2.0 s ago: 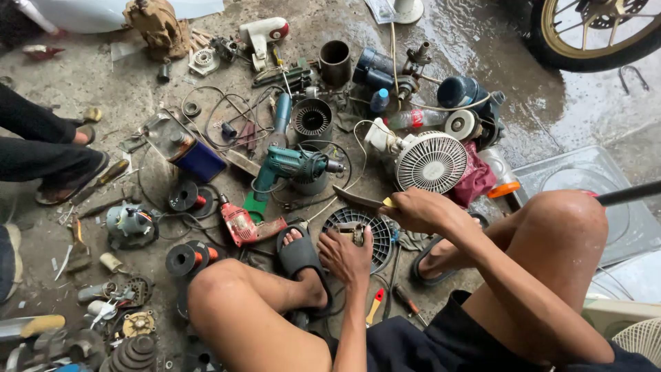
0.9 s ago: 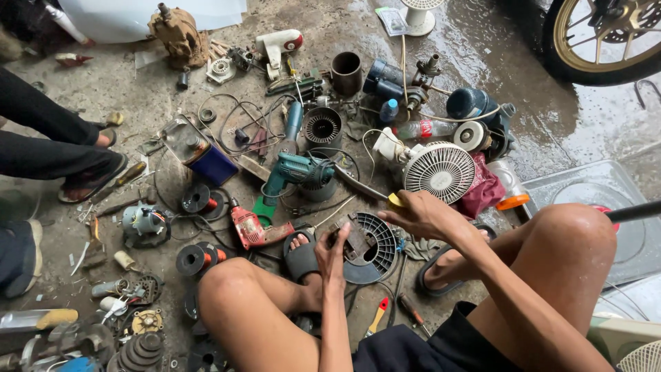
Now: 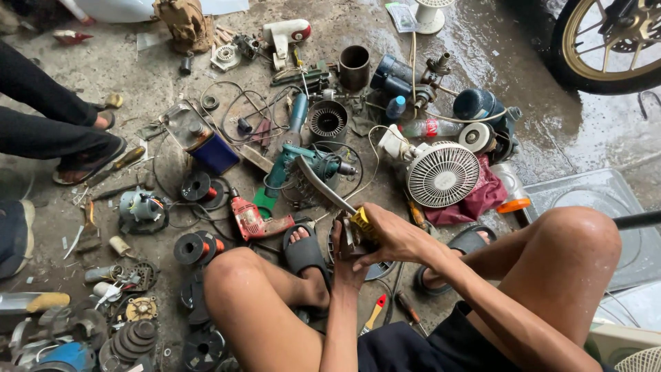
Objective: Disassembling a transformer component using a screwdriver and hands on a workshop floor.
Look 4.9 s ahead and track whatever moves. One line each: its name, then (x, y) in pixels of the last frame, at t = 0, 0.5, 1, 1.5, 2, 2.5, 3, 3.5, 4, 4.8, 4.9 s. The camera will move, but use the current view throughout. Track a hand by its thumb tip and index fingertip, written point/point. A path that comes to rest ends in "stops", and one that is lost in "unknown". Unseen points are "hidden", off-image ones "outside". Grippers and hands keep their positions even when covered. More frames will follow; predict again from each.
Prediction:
wire brush with yellow handle: (340, 202) (343, 199) (357, 191) (345, 217) (367, 193) (396, 231) (396, 231) (389, 212) (401, 226) (395, 231) (400, 235)
small metal transformer: (356, 236) (361, 234) (369, 225) (364, 241) (370, 237) (373, 237) stops
left hand: (333, 223)/(356, 214) (338, 221)/(361, 209) (307, 220)/(322, 225) (290, 232)/(303, 234) (307, 231)/(320, 233) (397, 262)/(358, 219) (386, 261)/(363, 219) (382, 260)/(363, 225) (389, 260)/(357, 214) (387, 264)/(362, 228) (391, 263)/(361, 228)
right hand: (357, 270)/(357, 216) (361, 267)/(368, 215) (372, 255)/(379, 210) (369, 265)/(371, 228) (374, 230)/(389, 213) (404, 249)/(423, 257) (398, 249)/(411, 254) (395, 228)/(408, 234) (408, 243)/(422, 252) (404, 248)/(420, 254) (411, 252)/(427, 258)

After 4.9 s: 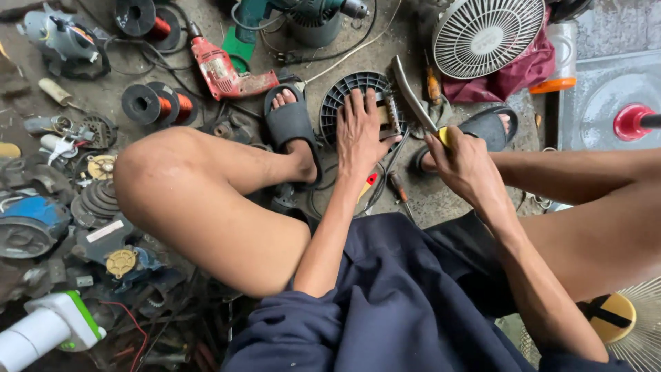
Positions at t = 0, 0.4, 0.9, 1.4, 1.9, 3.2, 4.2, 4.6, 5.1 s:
wire brush with yellow handle: (421, 115) (418, 112) (424, 93) (434, 87) (412, 98) (406, 91) (404, 122) (395, 132) (386, 108)
small metal transformer: (385, 115) (386, 117) (387, 109) (356, 110) stops
left hand: (397, 143)/(371, 93) (390, 141)/(372, 93) (386, 134)/(379, 88) (370, 127)/(340, 90) (375, 130)/(340, 91) (375, 133)/(344, 90) (370, 131)/(350, 89) (372, 125)/(347, 85) (368, 129)/(346, 88)
right hand: (429, 141)/(445, 150) (421, 140)/(437, 148) (423, 114)/(437, 128) (433, 106)/(443, 128) (419, 122)/(432, 133) (415, 117)/(425, 126) (412, 147)/(428, 152) (405, 159)/(420, 165) (389, 128)/(405, 134)

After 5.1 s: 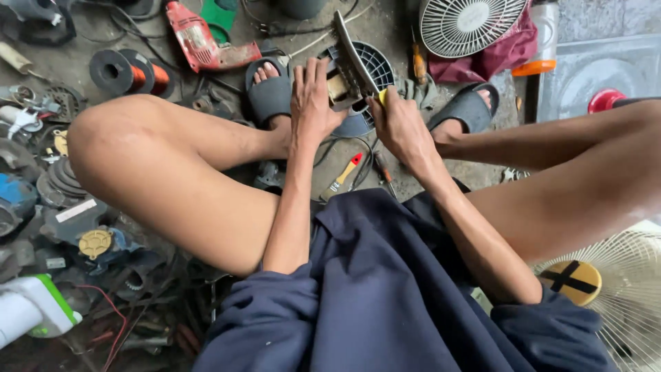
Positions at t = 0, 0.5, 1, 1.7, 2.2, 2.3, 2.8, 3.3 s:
wire brush with yellow handle: (368, 81) (386, 103) (365, 77) (371, 58) (376, 86) (360, 59) (393, 93) (356, 58)
left hand: (350, 105)/(326, 61) (351, 103)/(329, 59) (352, 99)/(326, 57) (358, 91)/(325, 47) (352, 98)/(325, 51) (348, 92)/(325, 52) (347, 93)/(325, 49) (347, 99)/(324, 56)
right hand: (371, 102)/(387, 108) (394, 129)/(411, 135) (369, 101)/(386, 106) (375, 81)/(392, 91) (378, 106)/(395, 116) (365, 84)/(383, 90) (402, 117)/(424, 130) (363, 83)/(380, 89)

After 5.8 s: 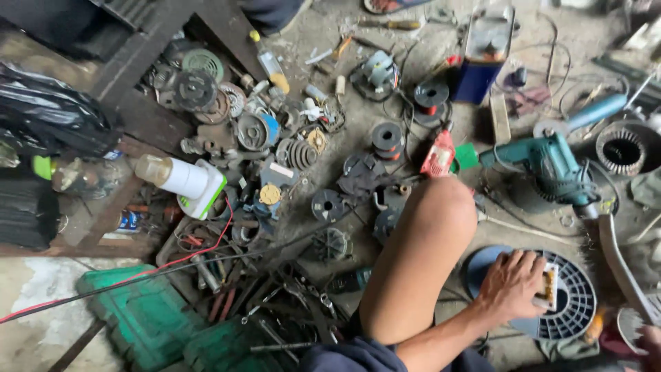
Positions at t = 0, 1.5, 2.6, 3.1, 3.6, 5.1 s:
wire brush with yellow handle: (632, 292) outside (617, 353) outside outside (623, 343)
small metal transformer: (545, 286) (565, 307) (582, 311) (581, 319) (579, 324) (584, 330)
left hand: (541, 302)/(538, 264) (534, 315)/(568, 283) (586, 300)/(584, 291) (588, 342)/(589, 292) (566, 343)/(590, 296) (572, 349)/(585, 303)
right hand: (627, 322)/(623, 335) outside (603, 367)/outside outside outside (617, 357)/outside

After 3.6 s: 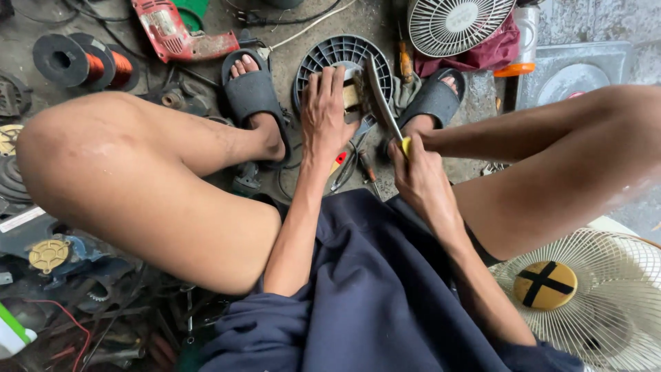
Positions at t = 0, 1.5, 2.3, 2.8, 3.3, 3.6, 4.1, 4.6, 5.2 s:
wire brush with yellow handle: (389, 122) (380, 89) (375, 56) (380, 68) (386, 73) (381, 76) (399, 121) (384, 106) (376, 99)
left hand: (358, 116)/(341, 64) (363, 119)/(343, 75) (364, 114)/(342, 77) (365, 110)/(341, 69) (370, 110)/(342, 71) (364, 116)/(343, 72) (362, 119)/(345, 78) (362, 114)/(340, 71) (359, 115)/(336, 72)
right hand: (396, 149)/(409, 152) (384, 105)/(398, 116) (380, 86)/(396, 94) (382, 95)/(396, 104) (387, 108)/(398, 119) (383, 103)/(395, 114) (400, 144)/(414, 148) (383, 136)/(396, 138) (382, 120)/(400, 125)

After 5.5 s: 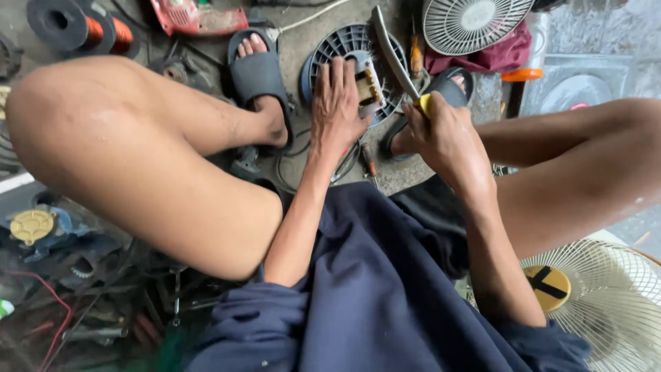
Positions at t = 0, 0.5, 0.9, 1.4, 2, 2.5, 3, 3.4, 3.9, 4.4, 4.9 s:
wire brush with yellow handle: (406, 82) (390, 43) (397, 54) (379, 51) (415, 52) (404, 61) (406, 58) (408, 62) stops
left hand: (370, 107)/(350, 59) (362, 102)/(353, 56) (369, 102)/(352, 54) (369, 101)/(353, 63) (387, 111)/(363, 55) (395, 99)/(373, 42) (351, 55)/(350, 80) (310, 48)/(351, 86) (367, 71)/(360, 71) (377, 81)/(349, 31) (375, 80)/(352, 29)
right hand: (403, 105)/(425, 119) (394, 67)/(409, 78) (398, 87)/(414, 98) (381, 73)/(398, 81) (410, 78)/(416, 97) (404, 84)/(414, 106) (406, 84)/(416, 106) (408, 86)/(414, 106) stops

